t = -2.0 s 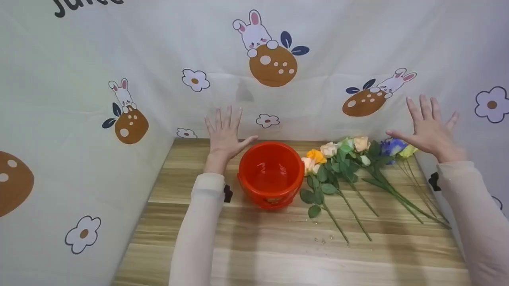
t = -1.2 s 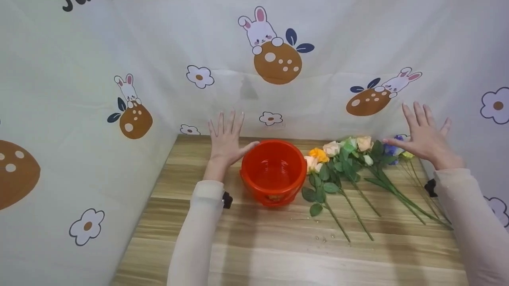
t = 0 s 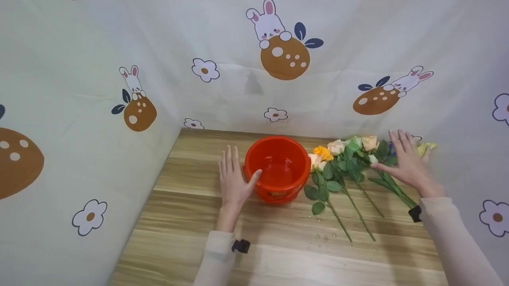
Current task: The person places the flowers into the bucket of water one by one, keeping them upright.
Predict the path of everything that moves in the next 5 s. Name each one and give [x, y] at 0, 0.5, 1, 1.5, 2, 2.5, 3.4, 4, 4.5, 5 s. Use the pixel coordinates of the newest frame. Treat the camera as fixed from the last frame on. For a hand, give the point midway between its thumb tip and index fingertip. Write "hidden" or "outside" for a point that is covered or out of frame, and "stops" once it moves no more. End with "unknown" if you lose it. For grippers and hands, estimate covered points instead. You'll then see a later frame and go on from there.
left hand: [246, 160] [256, 172] [264, 180] [265, 183] [261, 182] stops
right hand: [378, 149] [358, 161] [344, 177] [333, 191] [331, 196] [330, 204] [331, 212] [329, 210] [333, 207] [337, 202]

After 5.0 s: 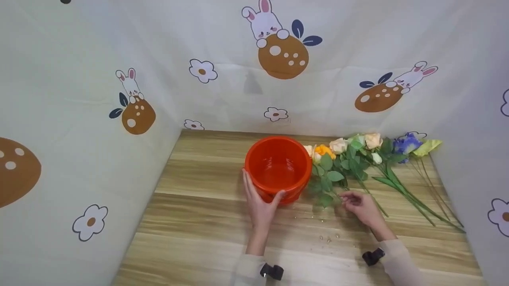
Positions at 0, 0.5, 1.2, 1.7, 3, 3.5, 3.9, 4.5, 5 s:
peach rose with leafy stem: [325, 182] [330, 172] [331, 157] [322, 148] [274, 133] [257, 136] [256, 147] [259, 151] [260, 153]
right hand: [340, 203] [343, 194] [344, 177] [336, 167] [289, 149] [272, 151] [270, 161] [273, 168] [275, 170]

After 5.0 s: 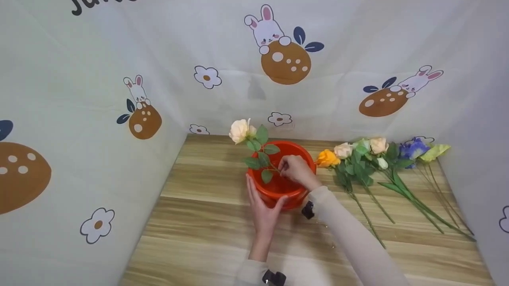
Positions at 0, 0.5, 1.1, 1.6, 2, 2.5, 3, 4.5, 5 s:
right hand: [279, 175] [279, 177] [271, 177] [265, 170] [266, 164] [294, 160] [335, 170] [355, 204] [355, 203]

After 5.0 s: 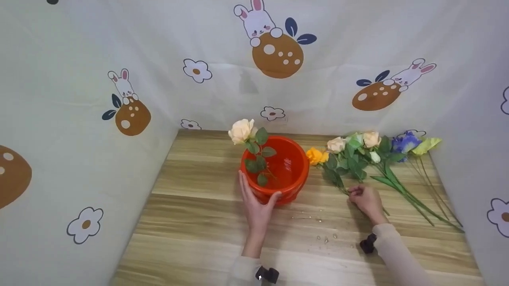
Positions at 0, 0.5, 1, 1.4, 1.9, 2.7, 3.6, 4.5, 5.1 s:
orange rose with leafy stem: [336, 179] [335, 178] [334, 176] [335, 173] [334, 171] [327, 161] [316, 142] [279, 120] [247, 118]
right hand: [347, 197] [346, 197] [345, 195] [343, 193] [344, 190] [338, 181] [328, 165] [294, 141] [263, 137]

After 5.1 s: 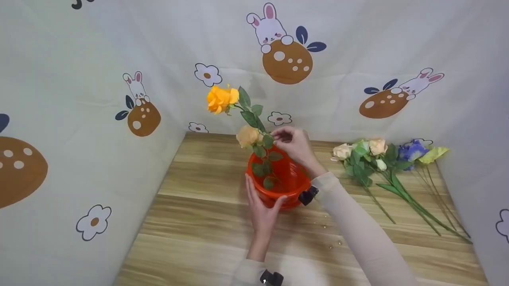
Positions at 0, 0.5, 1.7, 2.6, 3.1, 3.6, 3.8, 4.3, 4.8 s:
orange rose with leafy stem: [255, 122] [254, 130] [261, 148] stops
right hand: [270, 141] [266, 149] [272, 167] [269, 167] [274, 165] [292, 166] [301, 167] [331, 172] [359, 178]

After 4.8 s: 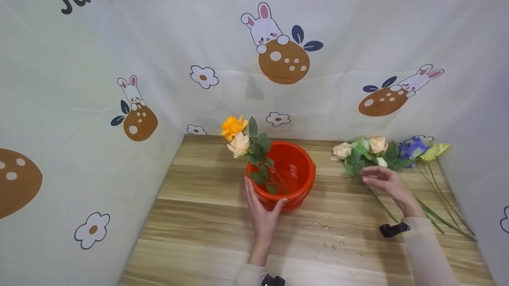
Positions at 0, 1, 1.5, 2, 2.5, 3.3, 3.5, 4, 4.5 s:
pale cream rose with leafy stem: [360, 175] [360, 175] [360, 175] [362, 179] [359, 178] [357, 170] [354, 166] [343, 157] [331, 150]
right hand: [359, 177] [370, 194] [368, 196] [369, 196] [371, 194] [370, 187] [369, 185] [359, 175] [349, 166]

